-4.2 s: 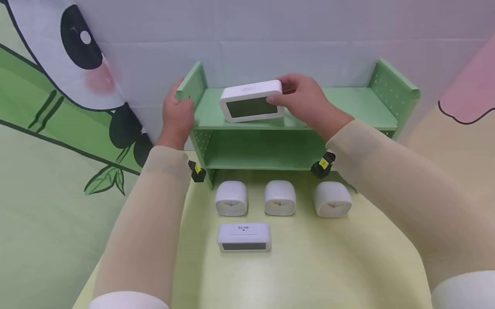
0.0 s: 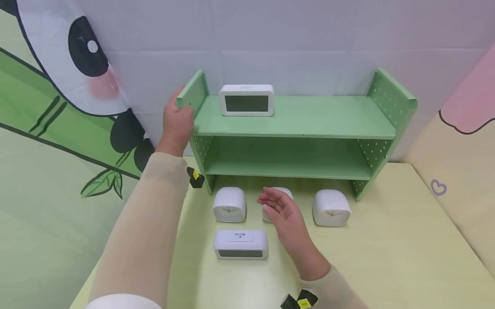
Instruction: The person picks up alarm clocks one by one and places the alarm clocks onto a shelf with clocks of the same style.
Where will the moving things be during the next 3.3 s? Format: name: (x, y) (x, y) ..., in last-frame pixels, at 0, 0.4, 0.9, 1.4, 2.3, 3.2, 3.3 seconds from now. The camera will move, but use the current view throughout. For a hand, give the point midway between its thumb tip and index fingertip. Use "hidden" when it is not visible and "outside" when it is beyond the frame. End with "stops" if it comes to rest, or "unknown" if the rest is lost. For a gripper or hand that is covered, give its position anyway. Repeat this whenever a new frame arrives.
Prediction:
right hand: (257, 199) (253, 206) (247, 219) (249, 226) (250, 241) stops

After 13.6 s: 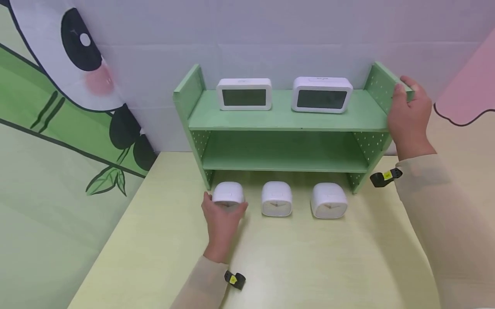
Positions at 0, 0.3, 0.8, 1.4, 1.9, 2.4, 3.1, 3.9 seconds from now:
white rounded analog alarm clock: (228, 199) (228, 199) (228, 198) (227, 198) (227, 195) (227, 180) (229, 160) (238, 142)
left hand: (219, 196) (220, 197) (223, 196) (222, 196) (222, 194) (222, 179) (225, 158) (232, 143)

